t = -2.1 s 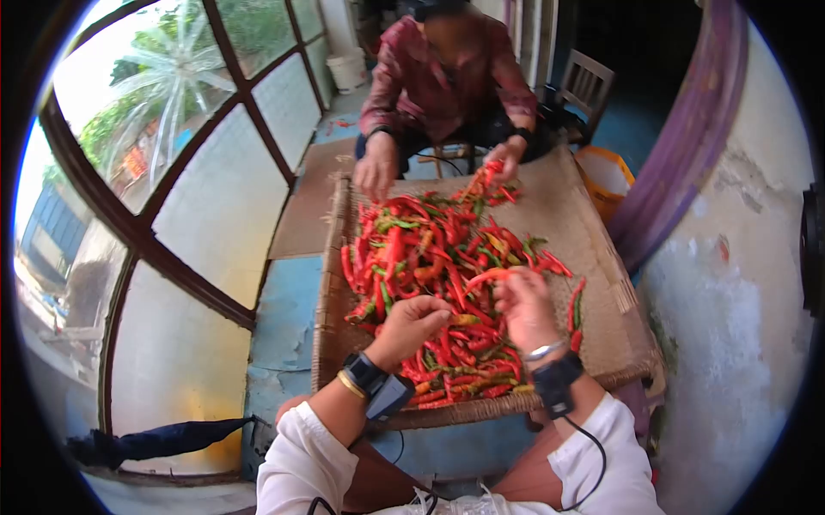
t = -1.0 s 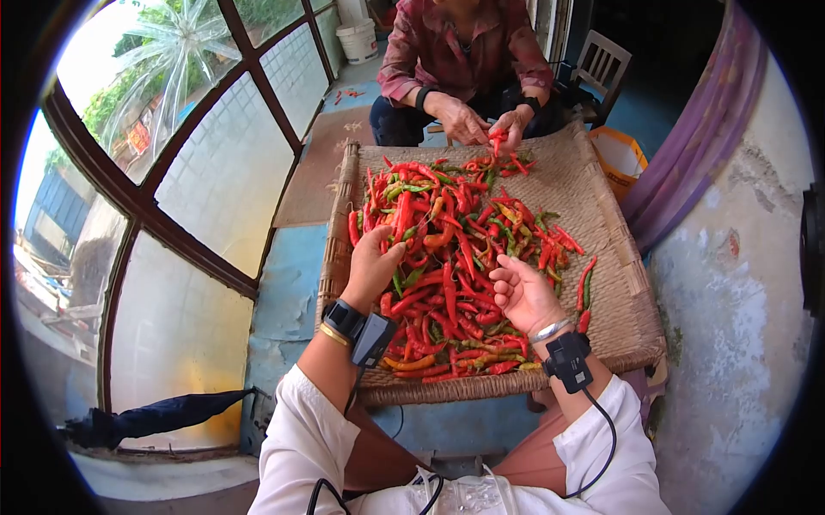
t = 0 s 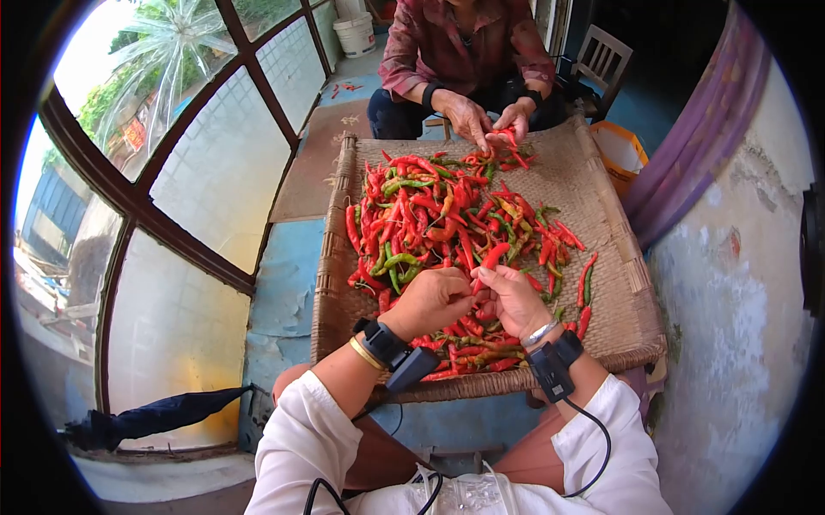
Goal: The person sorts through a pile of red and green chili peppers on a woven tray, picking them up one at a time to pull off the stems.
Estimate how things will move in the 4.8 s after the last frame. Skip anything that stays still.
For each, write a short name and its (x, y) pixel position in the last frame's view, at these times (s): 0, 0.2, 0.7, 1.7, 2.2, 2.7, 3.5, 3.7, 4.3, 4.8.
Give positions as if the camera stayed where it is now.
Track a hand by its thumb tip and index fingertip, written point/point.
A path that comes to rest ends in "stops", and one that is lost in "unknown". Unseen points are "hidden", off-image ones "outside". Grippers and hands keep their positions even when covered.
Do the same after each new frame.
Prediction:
curved green chili pepper: hidden hidden hidden hidden hidden (442, 260) (510, 251) (545, 217) (515, 223) (515, 223)
left hand: (470, 299)/(462, 297) (462, 303)/(456, 302) (402, 270)/(401, 255) (464, 301)/(467, 291) (419, 276)/(412, 265) (434, 278)/(436, 258) (449, 287)/(449, 280) (424, 270)/(424, 262) (429, 287)/(423, 280) (447, 287)/(447, 279)
right hand: (485, 267)/(475, 273) (514, 247)/(508, 252) (532, 243)/(523, 247) (483, 276)/(483, 276) (534, 243)/(527, 247) (481, 271)/(473, 272) (538, 233)/(532, 235) (579, 232)/(566, 226) (499, 261)/(491, 262) (471, 279)/(463, 284)

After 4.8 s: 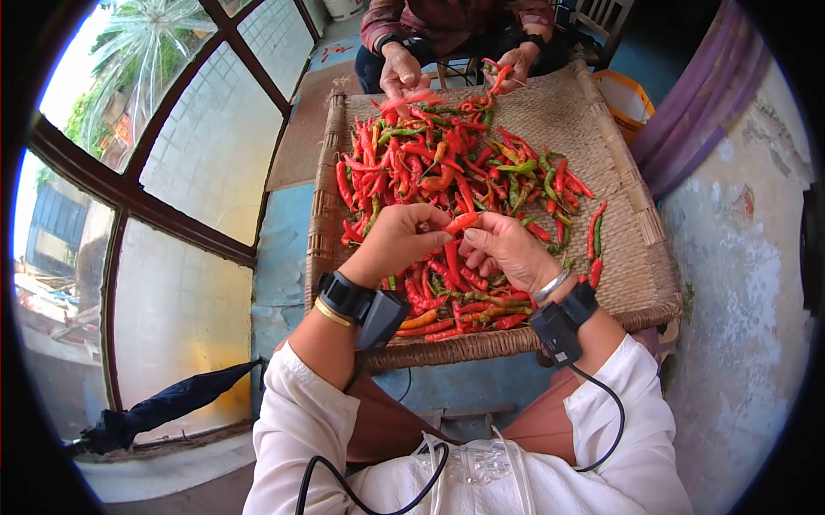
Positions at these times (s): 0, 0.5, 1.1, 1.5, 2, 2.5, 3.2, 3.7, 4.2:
tapered red chili pepper: (462, 223) (491, 205) (564, 155) stops
red chili pepper: hidden hidden (451, 224) (459, 224) (518, 197) hidden hidden hidden hidden
orange chili pepper: hidden hidden hidden hidden (431, 236) (435, 230) (453, 261) (517, 179) (550, 182)
left hand: (443, 238)/(444, 230) (436, 225)/(440, 211) (439, 207)/(457, 201) (451, 211)/(462, 208) (432, 219)/(431, 217) (434, 249)/(427, 239) (455, 238)/(454, 227) (439, 237)/(435, 231) (457, 246)/(458, 226)
right hand: (469, 228)/(461, 235) (520, 192)/(514, 192) (464, 227)/(455, 227) (466, 228)/(455, 232) (539, 174)/(529, 180) (524, 193)/(505, 200) (460, 246)/(451, 232) (543, 175)/(536, 180) (479, 225)/(472, 222)

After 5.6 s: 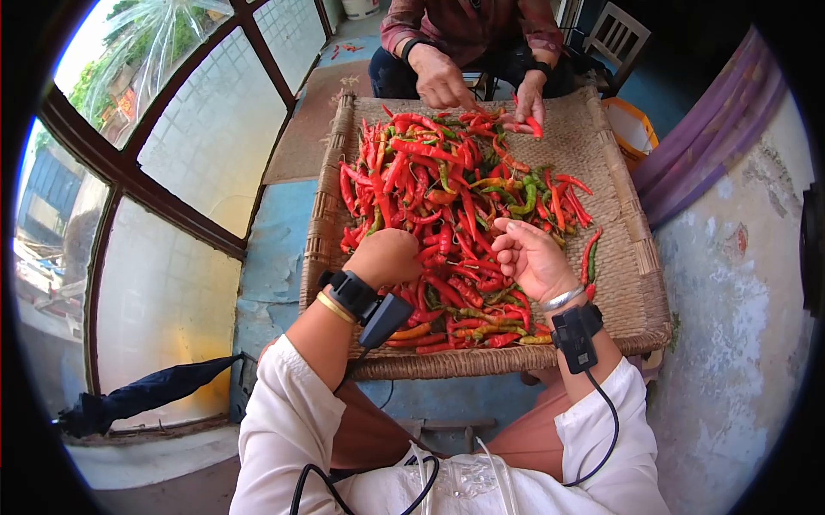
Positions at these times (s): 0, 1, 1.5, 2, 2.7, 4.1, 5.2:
short red chili pepper: hidden hidden (470, 254) (512, 230) hidden hidden hidden
left hand: (409, 271)/(405, 262) (438, 273)/(443, 263) (470, 252)/(468, 229) (451, 248)/(452, 232) (464, 277)/(463, 256) (447, 225)/(449, 230) (484, 275)/(485, 279)
right hand: (513, 224)/(500, 224) (525, 215)/(515, 217) (476, 244)/(467, 238) (532, 206)/(525, 213) (482, 260)/(475, 247) (464, 275)/(461, 262) (491, 267)/(484, 257)

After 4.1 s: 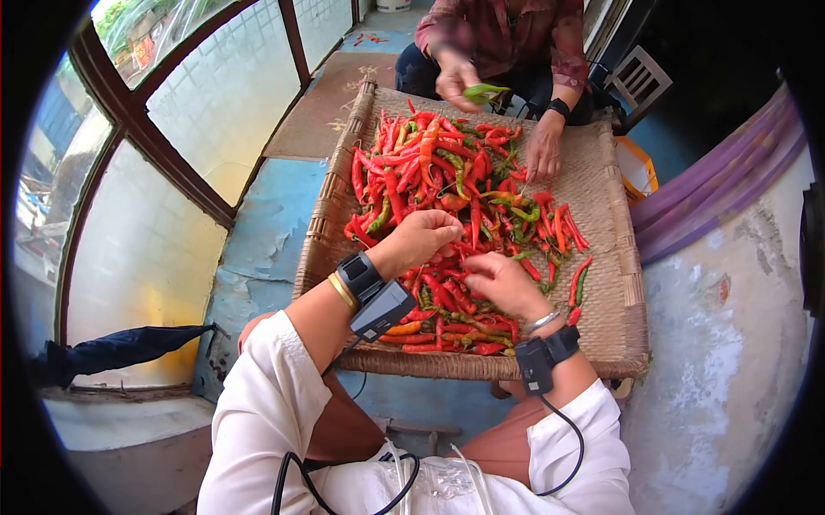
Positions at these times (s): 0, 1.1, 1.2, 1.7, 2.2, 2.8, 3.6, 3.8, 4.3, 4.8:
long red chili pepper: hidden hidden hidden hidden (484, 251) (525, 217) hidden hidden hidden hidden
long red chili pepper: hidden hidden hidden hidden hidden hidden hidden (479, 269) (512, 242) hidden
left hand: (459, 228)/(460, 233) (490, 282)/(488, 287) (488, 291)/(484, 292) (457, 264)/(462, 239) (471, 241)/(476, 237) (457, 214)/(460, 217) (471, 229)/(477, 226) (478, 237)/(487, 239) (487, 257)/(489, 262) (445, 217)/(447, 204)
right hand: (467, 280)/(464, 266) (500, 276)/(493, 265) (500, 275)/(494, 272) (571, 231)/(565, 221) (495, 255)/(493, 241) (545, 232)/(540, 224) (544, 230)/(532, 226) (477, 279)/(478, 254) (546, 228)/(538, 229) (559, 228)/(550, 224)

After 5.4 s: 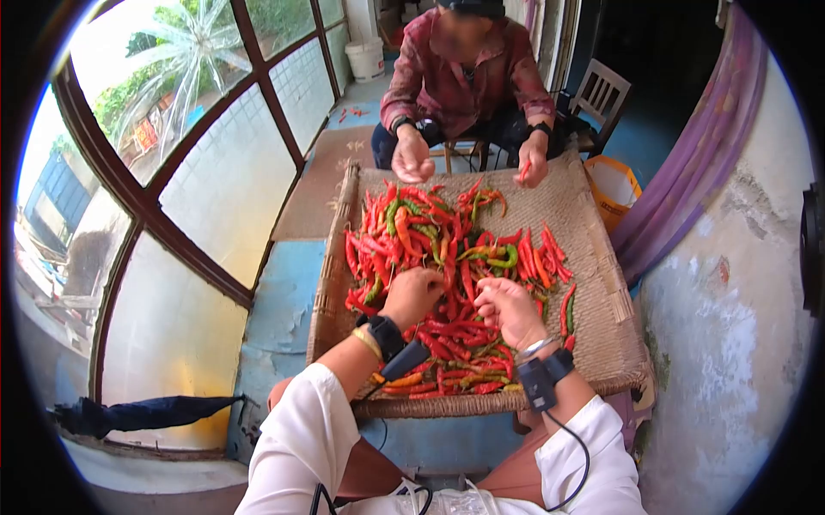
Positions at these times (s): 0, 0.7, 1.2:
thick orange-red chili pepper: hidden (466, 312) (471, 332)
left hand: (441, 290)/(441, 279) (454, 311)/(456, 293) (460, 345)/(461, 337)
right hand: (488, 287)/(481, 286) (473, 302)/(469, 281) (471, 310)/(465, 300)

